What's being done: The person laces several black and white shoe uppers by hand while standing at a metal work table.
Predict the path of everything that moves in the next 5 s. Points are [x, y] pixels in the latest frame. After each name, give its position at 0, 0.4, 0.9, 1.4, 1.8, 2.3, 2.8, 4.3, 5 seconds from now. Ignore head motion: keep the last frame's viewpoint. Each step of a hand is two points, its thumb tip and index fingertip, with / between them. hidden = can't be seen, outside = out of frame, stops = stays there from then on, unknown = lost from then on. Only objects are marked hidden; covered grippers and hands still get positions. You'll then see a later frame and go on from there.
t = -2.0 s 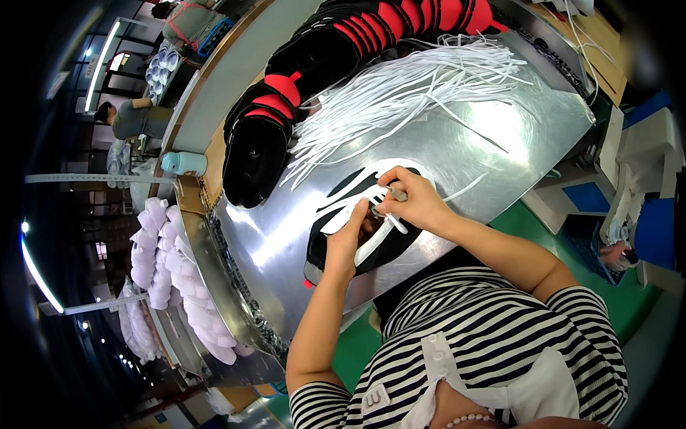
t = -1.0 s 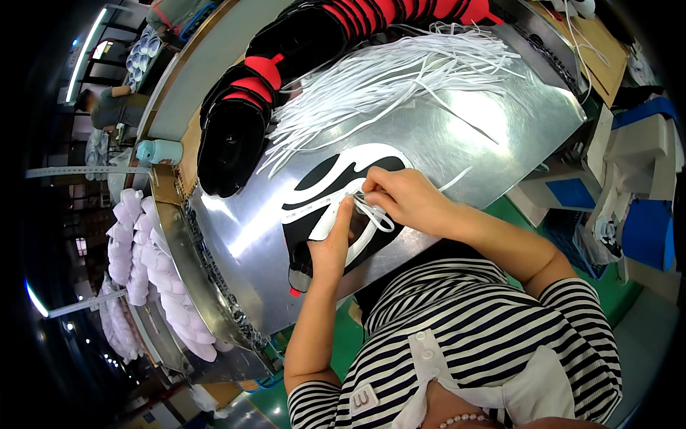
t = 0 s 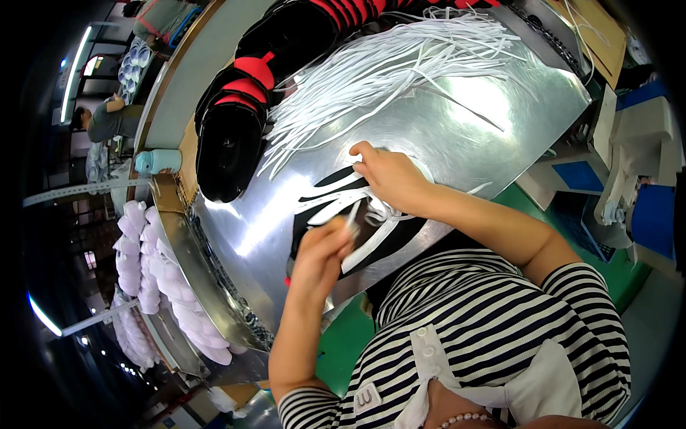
white shoelace: [377, 208] [372, 198] [378, 201] [377, 197] [373, 197] [372, 195] [366, 202] [378, 219] [374, 230]
small metal lacing hook tool: hidden hidden [388, 219] [381, 217] [387, 219] [387, 217] [375, 222] [376, 184] [380, 210]
left hand: [348, 242]/[346, 232] [361, 241]/[354, 241] [367, 225]/[349, 221] [377, 227]/[364, 225] [368, 224]/[355, 224] [366, 222]/[353, 222] [371, 228]/[361, 228] [360, 232]/[326, 209] [358, 224]/[332, 212]
right hand: [356, 168]/[356, 154] [362, 147]/[358, 132] [395, 225]/[393, 210] [382, 223]/[386, 207] [393, 223]/[395, 211] [392, 221]/[396, 209] [378, 220]/[380, 216] [359, 204]/[357, 195] [376, 219]/[376, 203]

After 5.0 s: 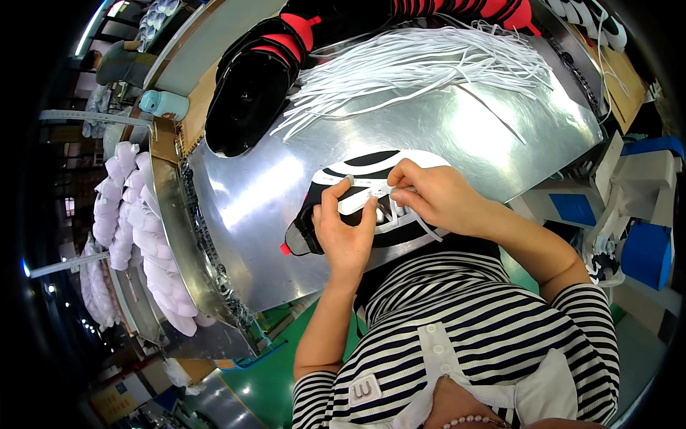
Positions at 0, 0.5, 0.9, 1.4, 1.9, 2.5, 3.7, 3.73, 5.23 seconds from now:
black and white shoe upper: [370, 201] [369, 198] [376, 191] [366, 190] [355, 180] [365, 182] [366, 180] [366, 181] [364, 204]
white shoelace: [391, 209] [389, 205] [402, 188] [383, 187] [367, 170] [383, 175] [396, 170] [399, 168] [385, 210]
small metal lacing hook tool: [401, 190] [411, 170] [418, 156] [402, 219] [453, 235] [419, 191] [425, 168] [428, 172] hidden
left hand: [371, 202]/[347, 184] [361, 208]/[344, 184] [347, 203]/[340, 176] [378, 214]/[368, 193] [363, 193]/[353, 184] [377, 199]/[374, 188] [389, 193]/[375, 188] [389, 193]/[374, 188] [381, 222]/[379, 218]
right hand: [396, 198]/[398, 182] [398, 195]/[398, 181] [410, 162]/[415, 151] [411, 230]/[411, 217] [433, 244]/[428, 233] [401, 202]/[406, 195] [411, 173]/[417, 152] [414, 182]/[420, 162] [390, 206]/[382, 193]

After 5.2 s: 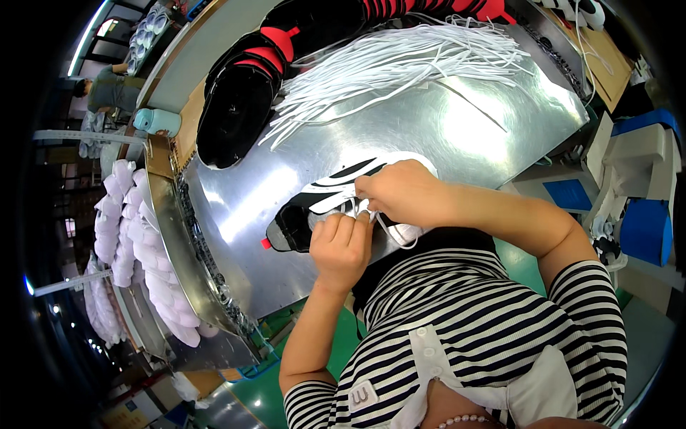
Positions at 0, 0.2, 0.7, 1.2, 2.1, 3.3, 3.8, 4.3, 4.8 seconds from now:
black and white shoe upper: [348, 206] [346, 207] [351, 210] [350, 209] [348, 208] [354, 203] [354, 203] [350, 189] [347, 195]
white shoelace: [370, 210] [373, 201] [366, 206] [369, 204] [375, 211] [359, 195] [353, 200] [363, 186] [360, 187]
small metal lacing hook tool: hidden [363, 168] [395, 182] [368, 167] [380, 188] [377, 214] [382, 221] [387, 227] [385, 198]
left hand: [367, 221]/[364, 217] [371, 222]/[367, 216] [351, 208]/[329, 189] [346, 192]/[331, 183] [359, 202]/[330, 185] [357, 204]/[335, 176] [359, 205]/[338, 177] [335, 186]/[323, 169] [350, 222]/[338, 213]
right hand: [375, 206]/[366, 194] [361, 168]/[350, 160] [382, 201]/[374, 188] [356, 183]/[354, 177] [374, 195]/[375, 187] [375, 211]/[360, 204] [367, 200]/[359, 197] [378, 226]/[366, 217] [364, 209]/[367, 204]

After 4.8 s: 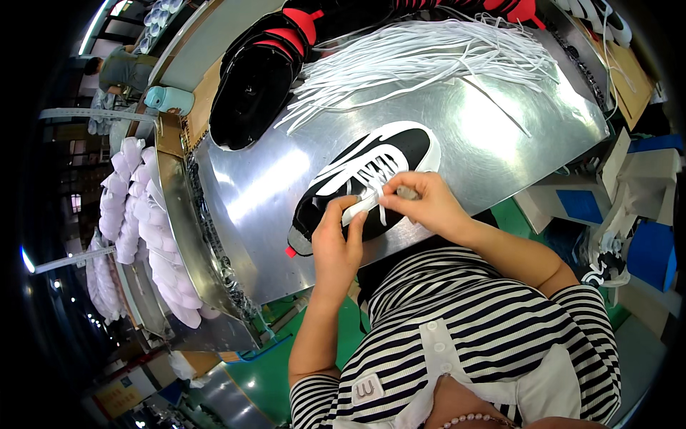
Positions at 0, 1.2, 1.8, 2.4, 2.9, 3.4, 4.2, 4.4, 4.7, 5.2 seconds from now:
black and white shoe upper: [364, 186] [371, 190] [369, 187] [323, 219] [190, 176] stops
white shoelace: [378, 178] [390, 184] [381, 176] [358, 191] [198, 182] [198, 175] stops
black and white shoe upper: [251, 98] [251, 98] [251, 98] [251, 98] [251, 98] [252, 94] [313, 194] [310, 220] [316, 192] [322, 200]
white shoelace: hidden hidden hidden hidden [323, 118] [294, 235] [414, 231] [390, 227] [383, 218] [386, 215]
small metal lacing hook tool: [404, 192] [422, 167] [394, 160] [371, 156] [360, 155] [323, 150] [406, 186] [360, 174] [365, 166] [379, 178]
left hand: [366, 214]/[354, 203] [383, 216]/[376, 201] [377, 224]/[363, 210] [323, 264]/[315, 236] [203, 142]/[201, 147] [228, 135]/[225, 139] [309, 202]/[292, 191] [306, 199]/[308, 203] [320, 167]/[353, 172] [343, 182]/[356, 175]
right hand: [382, 202]/[385, 197] [408, 184]/[403, 171] [382, 170]/[383, 162] [354, 169]/[355, 167] [337, 113]/[339, 107] [310, 184]/[292, 173] [387, 202]/[383, 203] [343, 180]/[344, 185] [348, 173]/[350, 177] [360, 186]/[364, 191]

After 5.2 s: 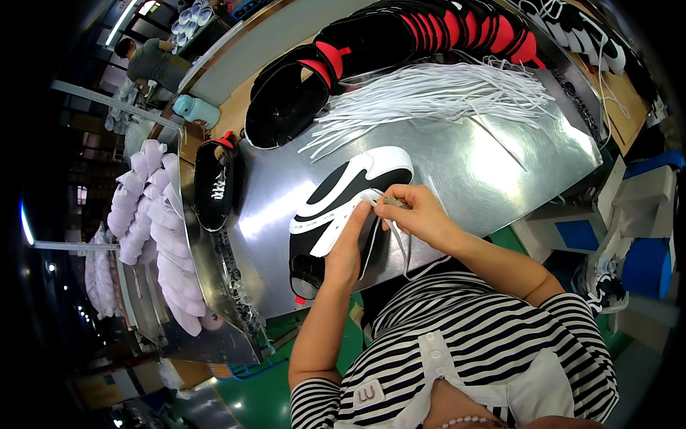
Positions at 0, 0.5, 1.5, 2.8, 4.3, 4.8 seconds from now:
black and white shoe upper: [345, 217] [342, 221] [322, 212] [369, 214] [375, 208] [376, 210]
white shoelace: [399, 236] [391, 232] [374, 232] [388, 198] stops
small metal lacing hook tool: [394, 203] [402, 207] [395, 155] [408, 177] [413, 191] [400, 215]
left hand: [363, 205]/[374, 200] [368, 210]/[370, 200] [337, 213]/[341, 212] [373, 228]/[370, 215] [386, 208]/[375, 213] [386, 213]/[378, 214]
right hand: [377, 209]/[380, 214] [393, 210]/[391, 203] [373, 180]/[376, 159] [388, 190]/[388, 185] [410, 194]/[412, 188] [407, 219]/[410, 214]

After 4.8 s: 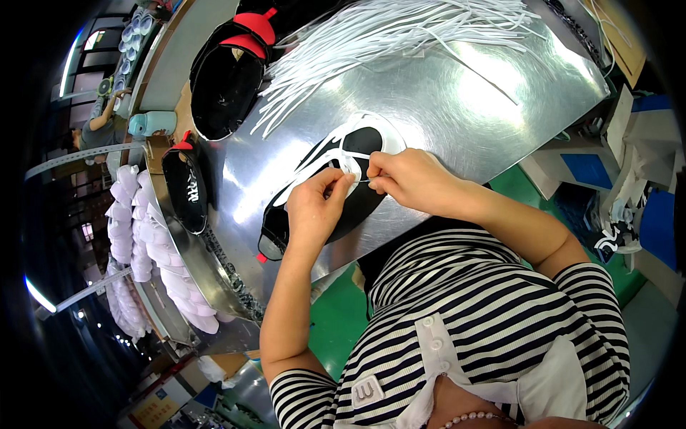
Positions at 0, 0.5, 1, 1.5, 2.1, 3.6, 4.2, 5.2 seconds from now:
black and white shoe upper: [328, 188] [325, 192] [319, 194] [324, 188] [329, 184] [359, 165] [363, 174] [363, 175]
white shoelace: [347, 157] [358, 169] [373, 211] [367, 201] [350, 197] [360, 160] [399, 173] [397, 177]
small metal lacing hook tool: [367, 180] [398, 179] [390, 135] [402, 135] [406, 135] [394, 145] [404, 140] [394, 158]
left hand: [351, 180]/[344, 183] [342, 211]/[347, 190] [338, 212]/[350, 207] [339, 194]/[342, 191] [308, 192]/[308, 190] [346, 161]/[344, 158] [359, 149]/[379, 170] [368, 163]/[369, 168]
right hand: [375, 184]/[379, 176] [404, 181]/[402, 166] [372, 166]/[372, 124] [376, 160]/[385, 128] [385, 174]/[383, 136] [374, 154]/[374, 145] [385, 157]/[389, 133] [405, 164]/[407, 153]

